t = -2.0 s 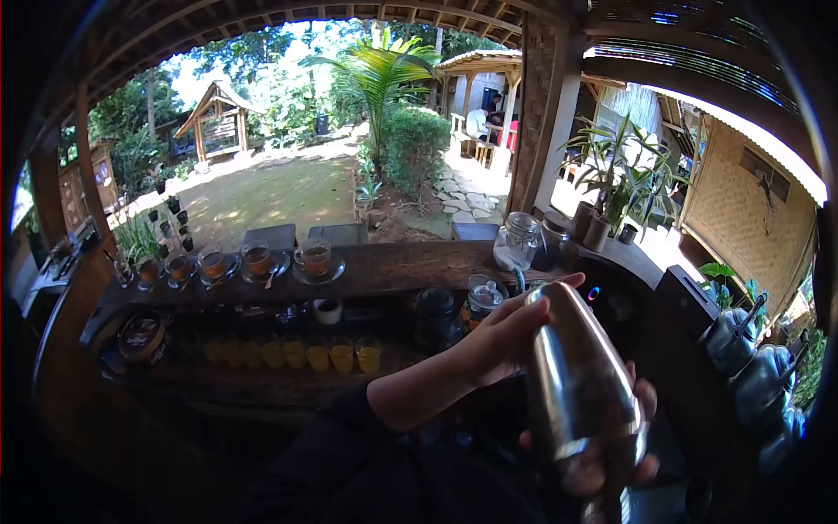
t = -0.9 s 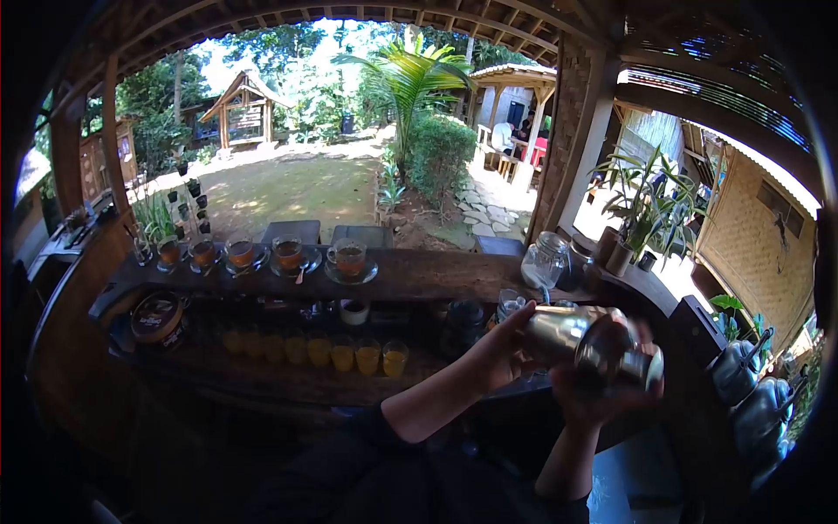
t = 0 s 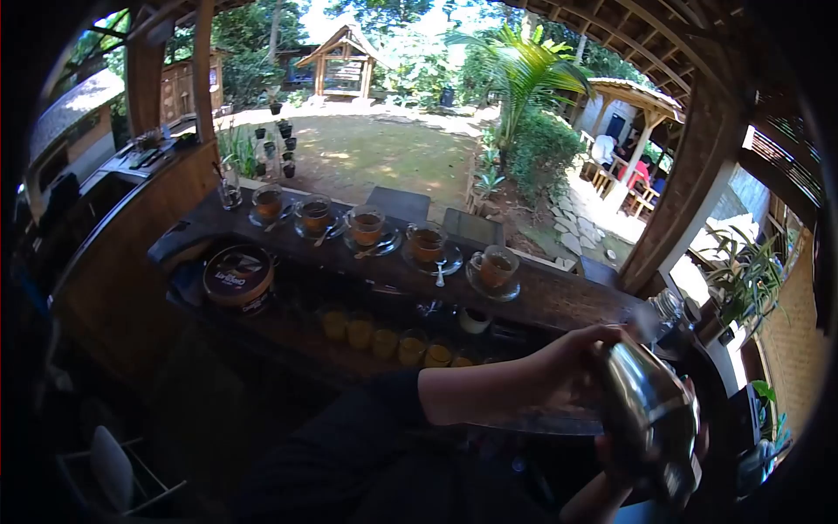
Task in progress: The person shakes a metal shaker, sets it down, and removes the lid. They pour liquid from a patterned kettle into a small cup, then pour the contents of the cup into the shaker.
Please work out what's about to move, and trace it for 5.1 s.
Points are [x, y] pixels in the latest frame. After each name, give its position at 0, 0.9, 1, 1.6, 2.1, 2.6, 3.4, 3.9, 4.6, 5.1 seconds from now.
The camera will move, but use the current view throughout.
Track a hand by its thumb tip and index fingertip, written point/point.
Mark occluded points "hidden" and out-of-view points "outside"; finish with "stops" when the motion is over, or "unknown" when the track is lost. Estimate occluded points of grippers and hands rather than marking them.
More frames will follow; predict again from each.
stainless steel cocktail shaker: [647, 409] [687, 453] [695, 432] [717, 419] [709, 448] [657, 444] [629, 439] [684, 444] [688, 452] [667, 442]
small steel shaker cap: [676, 482] [707, 495] [709, 495] [741, 435] [714, 493] outside outside [686, 503] [692, 506] [667, 515]
left hand: [622, 328]/[634, 339] [706, 401]/[713, 374] [697, 371]/[697, 363] [699, 380]/[701, 386] [702, 383]/[703, 386] [660, 358]/[675, 354] [623, 340]/[636, 340] [677, 378]/[681, 375] [683, 392]/[687, 385] [657, 368]/[666, 361]
right hand: [605, 429]/[704, 417] [671, 454]/[713, 414] [693, 443]/[707, 399] [722, 429]/[757, 408] [696, 489]/[743, 452] [637, 467]/[694, 461] [618, 430]/[693, 403] [663, 479]/[721, 460] [683, 476]/[723, 448] [649, 507]/[687, 482]

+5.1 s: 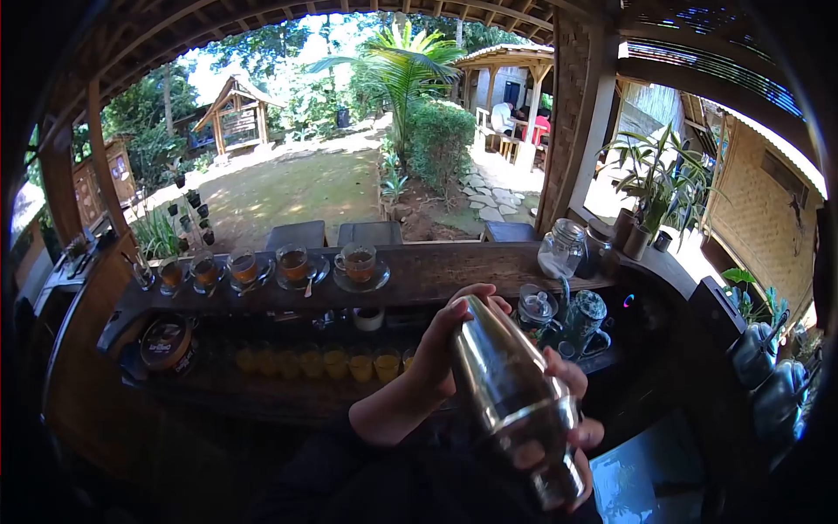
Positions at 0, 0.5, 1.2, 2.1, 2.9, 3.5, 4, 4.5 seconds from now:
stainless steel cocktail shaker: [511, 386] [449, 334] [434, 414] [624, 434] [595, 440] [464, 317] [439, 329] [494, 395]
small steel shaker cap: [557, 483] [512, 360] outside [654, 514] outside [524, 292] [497, 307] [552, 452]
left hand: [460, 301]/[492, 289] [400, 287]/[435, 293] [397, 316]/[451, 301] [598, 371]/[613, 345] [561, 358]/[580, 334] [419, 314]/[445, 321] [390, 322]/[418, 330] [443, 330]/[470, 326]
right hand: [522, 474]/[559, 437] [417, 372]/[494, 322] [431, 499]/[499, 460] [626, 498]/[680, 424] [579, 497]/[663, 463] [443, 352]/[546, 306] [410, 362]/[508, 313] [463, 453]/[560, 435]

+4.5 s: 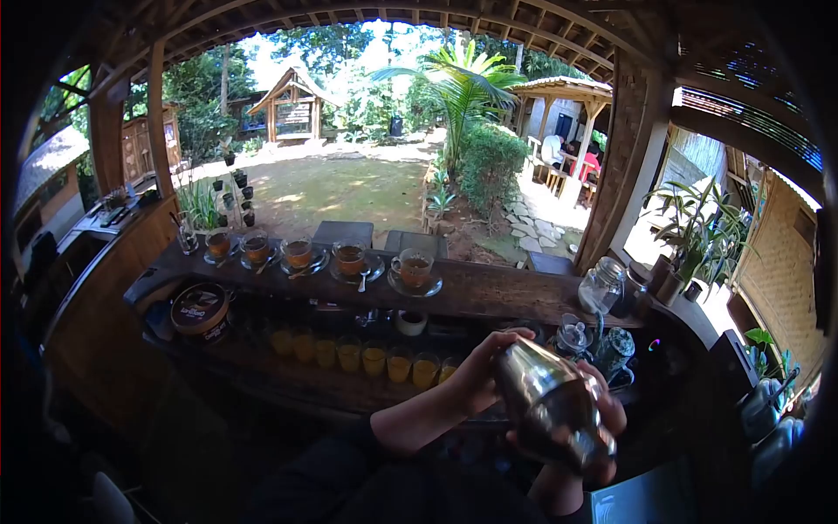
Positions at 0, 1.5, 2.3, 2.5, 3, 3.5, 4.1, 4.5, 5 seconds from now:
stainless steel cocktail shaker: [550, 397] [633, 383] [546, 360] [548, 378] [556, 429] [633, 436] [658, 408] [651, 399] [591, 420]
small steel shaker cap: [592, 452] [671, 377] [602, 371] [609, 440] outside [664, 487] [692, 422] [693, 407] [603, 453]
left hand: [507, 337]/[527, 338] [597, 366]/[608, 376] [512, 335]/[522, 351] [504, 314]/[519, 329] [538, 360]/[565, 357] [608, 375]/[615, 378] [619, 374]/[625, 382] [607, 371]/[614, 378] [567, 352]/[583, 354]
right hand: [523, 443]/[611, 426] [621, 403]/[684, 382] [526, 374]/[613, 368] [514, 401]/[629, 394] [512, 484]/[625, 466] [614, 462]/[689, 440] [642, 441]/[703, 414] [642, 427]/[709, 408] [569, 436]/[658, 413]

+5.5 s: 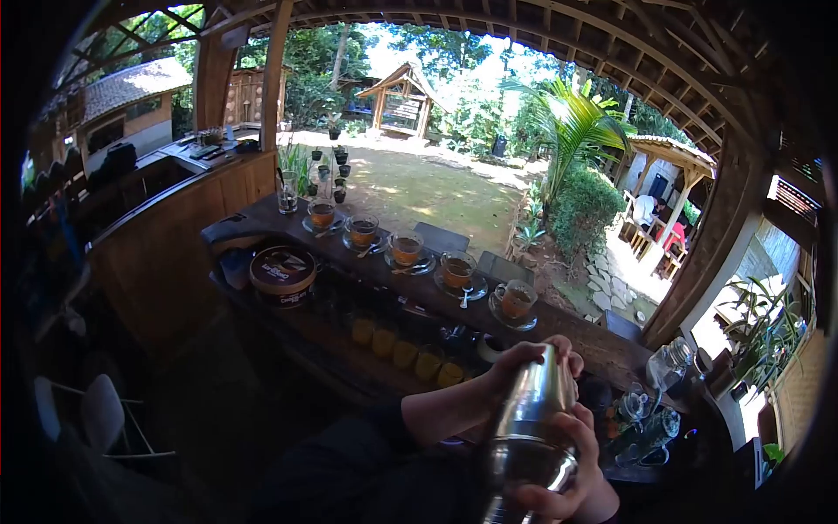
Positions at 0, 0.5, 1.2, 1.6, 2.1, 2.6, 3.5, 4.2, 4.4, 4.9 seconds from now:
stainless steel cocktail shaker: [534, 430] [390, 347] [426, 454] [466, 486] [446, 459] [363, 344] [383, 294] [444, 431] [481, 389] [512, 479]
small steel shaker cap: [508, 512] outside outside outside outside [358, 365] [391, 269] [433, 523] [480, 382] [455, 385]
left hand: [542, 348]/[565, 358] [394, 271]/[424, 271] [398, 365]/[433, 367] [413, 380]/[452, 385] [409, 364]/[441, 364] [364, 314]/[386, 312] [371, 300]/[391, 296] [422, 331]/[454, 339] [449, 369]/[472, 360] [491, 388]/[516, 388]
right hand: [503, 496]/[521, 489] [387, 399]/[366, 417] [436, 507]/outside outside [469, 521]/outside [377, 392]/[356, 384] [374, 322]/[398, 269] [452, 499]/outside [488, 440]/[524, 402] [531, 523]/outside

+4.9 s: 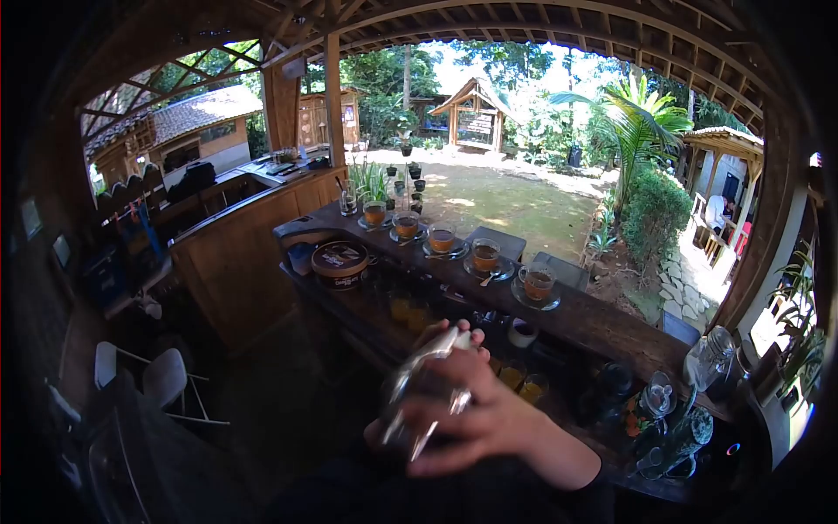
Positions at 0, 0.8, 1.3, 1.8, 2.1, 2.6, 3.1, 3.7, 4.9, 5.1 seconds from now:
stainless steel cocktail shaker: [426, 390] [383, 289] [342, 281] [462, 341] [492, 404] [516, 450] [456, 409] [413, 329] [381, 294] [383, 297]
small steel shaker cap: [410, 312] [378, 313] [301, 348] [505, 326] [533, 387] [604, 418] [548, 423] hidden hidden hidden
left hand: [445, 321]/[466, 324] [394, 274]/[408, 272] [366, 242]/[378, 248] [436, 341]/[461, 354] [469, 396]/[481, 414] [492, 433]/[508, 456] [427, 404]/[458, 422] [383, 313]/[407, 330] [376, 287]/[389, 284] [378, 288]/[389, 289]
right hand: [427, 440]/[412, 458] [370, 323]/[356, 293] [324, 336]/[300, 324] [459, 329]/[501, 304] [519, 376]/[525, 373] [603, 415]/[604, 406] [539, 421]/[562, 410] [437, 344]/[470, 334] [401, 310]/[414, 320] [423, 325]/[414, 336]

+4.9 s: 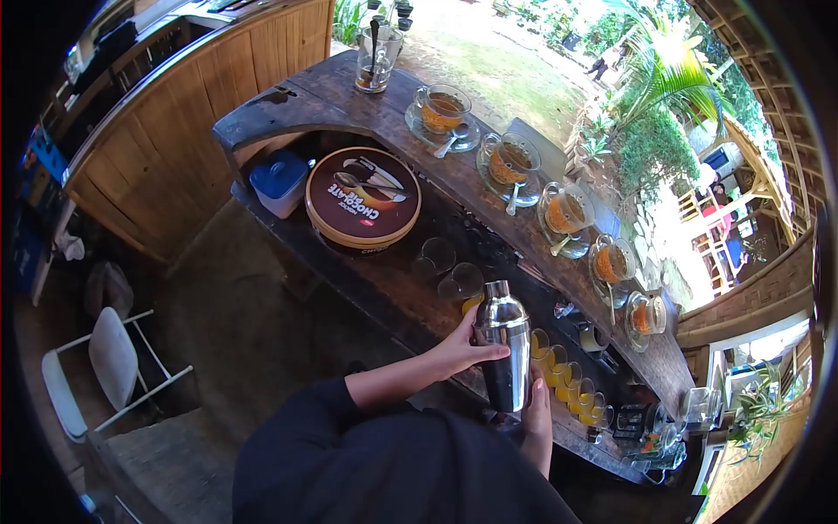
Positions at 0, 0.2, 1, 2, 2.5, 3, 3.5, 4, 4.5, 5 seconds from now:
stainless steel cocktail shaker: [503, 347] [499, 344] [512, 333] [521, 300] [519, 287] [530, 308] [566, 412] [614, 463] [629, 456] [637, 443]
small steel shaker cap: hidden hidden hidden hidden hidden hidden [604, 436] [614, 447] [659, 464] [665, 452]
left hand: [507, 350]/[497, 305] [503, 342]/[492, 307] [493, 310]/[506, 316] [486, 282]/[514, 289] [480, 275]/[508, 278] [487, 286]/[521, 292] [544, 442]/[570, 366] [600, 483]/[626, 444] [619, 472]/[640, 441] [627, 459]/[645, 430]
right hand: [538, 384]/[524, 361] [547, 386]/[514, 374] [512, 381]/[503, 388] [497, 387]/[496, 387] [497, 385]/[496, 385] [503, 385]/[502, 384] [571, 434]/[583, 433] [605, 443]/[614, 438] [646, 463]/[660, 453] [652, 455]/[663, 444]

